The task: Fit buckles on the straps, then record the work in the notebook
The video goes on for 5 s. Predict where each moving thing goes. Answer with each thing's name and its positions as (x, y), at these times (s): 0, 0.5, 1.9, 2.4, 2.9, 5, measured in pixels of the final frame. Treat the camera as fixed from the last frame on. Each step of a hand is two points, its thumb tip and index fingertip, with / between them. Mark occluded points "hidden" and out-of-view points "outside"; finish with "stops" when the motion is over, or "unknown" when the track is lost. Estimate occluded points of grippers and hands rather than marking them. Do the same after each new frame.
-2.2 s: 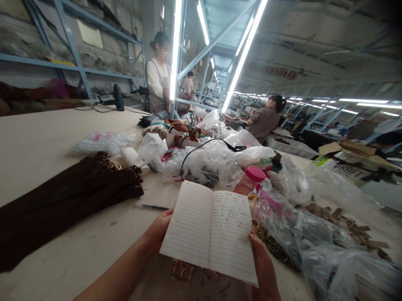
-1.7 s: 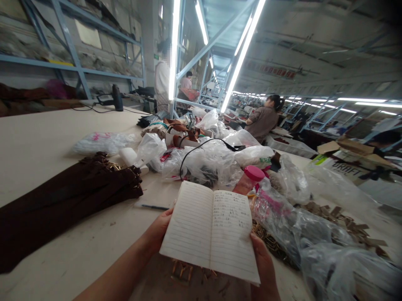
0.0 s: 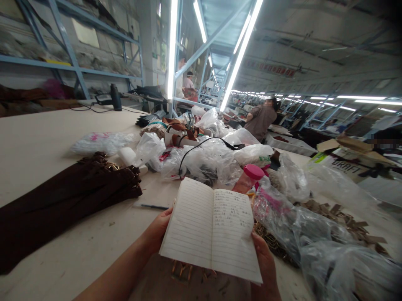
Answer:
small lined notebook: (212, 228) (212, 228) outside outside outside outside
left hand: (185, 214)/(188, 209) (185, 215)/(187, 211) outside/(104, 299) outside outside/(100, 264) outside/(60, 296)
right hand: (249, 232)/(244, 232) (250, 232)/(245, 232) outside/(202, 277) outside unknown

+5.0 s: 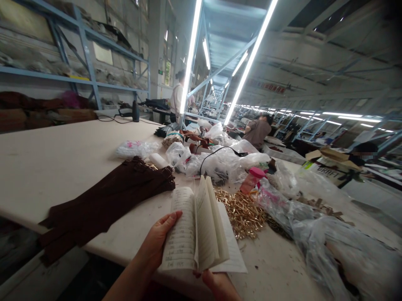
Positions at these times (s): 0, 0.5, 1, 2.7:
right hand: (201, 267)/(197, 273) (217, 252)/(207, 266) (206, 262)/(209, 269) (202, 219)/(205, 210)

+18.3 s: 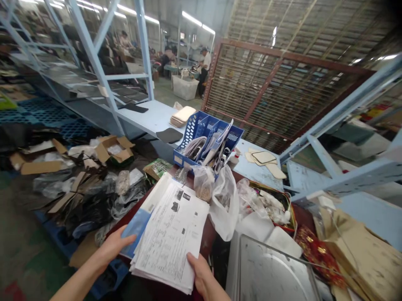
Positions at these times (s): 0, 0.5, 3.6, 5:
stack of printed paper sheets: (173, 236) (178, 239) (176, 210) (176, 210)
blue clip folder: (138, 226) (113, 226) (141, 279) (131, 292)
left hand: (138, 234)/(137, 228) (78, 248)/(76, 240) outside/(192, 286) outside
right hand: (188, 254)/(186, 250) (195, 259)/(197, 253) outside/(197, 295) unknown

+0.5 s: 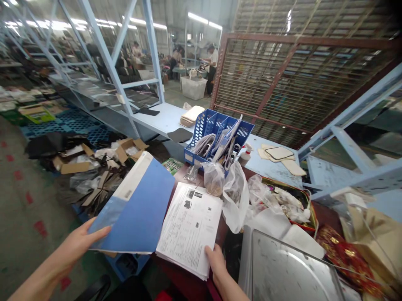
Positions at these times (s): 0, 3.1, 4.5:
stack of printed paper sheets: (190, 227) (187, 200) (187, 200)
blue clip folder: (135, 209) (159, 255) (152, 263)
left hand: (110, 224)/(108, 219) outside/(204, 268) outside/(108, 300)
right hand: (207, 246)/(208, 241) (216, 284)/(209, 277) unknown

